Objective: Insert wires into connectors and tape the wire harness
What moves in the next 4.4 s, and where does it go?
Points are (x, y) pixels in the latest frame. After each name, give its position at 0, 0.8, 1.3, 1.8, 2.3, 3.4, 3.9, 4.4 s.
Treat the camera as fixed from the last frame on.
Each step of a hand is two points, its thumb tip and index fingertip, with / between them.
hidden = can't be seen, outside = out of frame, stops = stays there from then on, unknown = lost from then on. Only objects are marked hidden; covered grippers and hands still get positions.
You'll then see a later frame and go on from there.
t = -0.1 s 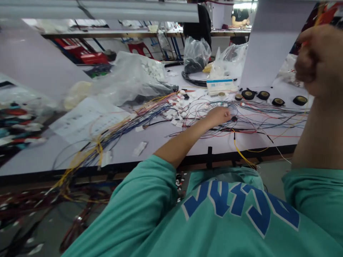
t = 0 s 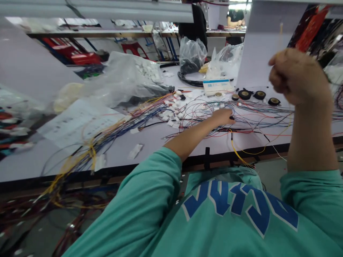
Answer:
black connector with multicolored wire harness: (232, 118) (169, 108) (160, 113) (167, 114) (169, 116) (167, 115) (168, 109) (149, 22)
yellow wire: (240, 156) (233, 151) (232, 149) (234, 151) (206, 119) (198, 118) (197, 114) (176, 45)
left hand: (231, 121)/(230, 118) (183, 104)/(183, 105) (178, 107)/(179, 109) (181, 109)/(184, 111) (185, 112)/(187, 112) (188, 118)/(194, 115) (186, 106)/(190, 106) (159, 15)/(162, 14)
right hand: (274, 64)/(273, 65) (211, 111)/(205, 110) (197, 116)/(194, 112) (196, 114)/(194, 119) (200, 115)/(200, 121) (200, 119)/(200, 125) (197, 110)/(198, 118) unknown

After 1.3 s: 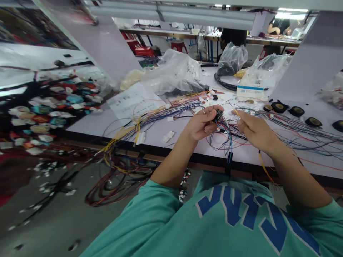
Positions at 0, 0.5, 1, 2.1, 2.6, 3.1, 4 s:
black connector with multicolored wire harness: (219, 114) (222, 116) (227, 119) (239, 121) (239, 114) (242, 36) (237, 89)
yellow wire: (263, 164) (267, 167) (243, 126) (235, 123) (235, 119) (244, 55) (235, 100)
left hand: (221, 109)/(220, 111) (222, 111)/(223, 114) (226, 115)/(226, 115) (233, 123)/(234, 120) (233, 111)/(233, 110) (241, 28)/(245, 27) (221, 69)/(228, 74)
right hand: (235, 121)/(230, 116) (236, 120)/(230, 123) (238, 121)/(236, 126) (237, 125)/(236, 130) (237, 116)/(234, 123) unknown

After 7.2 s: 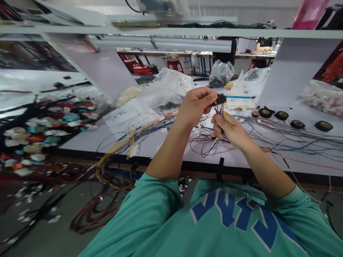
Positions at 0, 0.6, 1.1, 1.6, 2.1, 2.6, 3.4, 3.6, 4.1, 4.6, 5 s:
black connector with multicolored wire harness: (220, 99) (220, 104) (219, 106) (222, 105) (226, 104) (244, 102) (233, 110) (234, 113) (231, 117) (229, 124) (223, 122)
yellow wire: (223, 111) (223, 114) (221, 116) (224, 116) (226, 116) (243, 111) hidden hidden hidden hidden hidden
left hand: (218, 94)/(216, 98) (216, 100)/(214, 104) (217, 103)/(215, 107) (220, 101)/(217, 105) (227, 99)/(222, 102) (237, 127)/(232, 121) (229, 129)/(224, 135) (229, 132)/(226, 139) (227, 134)/(225, 141) (219, 132)/(217, 136) (209, 132)/(208, 138)
right hand: (212, 113)/(213, 123) (212, 113)/(212, 124) (214, 113)/(212, 126) (220, 110)/(211, 123) (213, 119)/(218, 128) (231, 111)/(232, 122) (228, 118)/(229, 119) (232, 117)/(233, 110) (228, 122)/(230, 115) (225, 127)/(228, 122) (219, 124)/(223, 120)

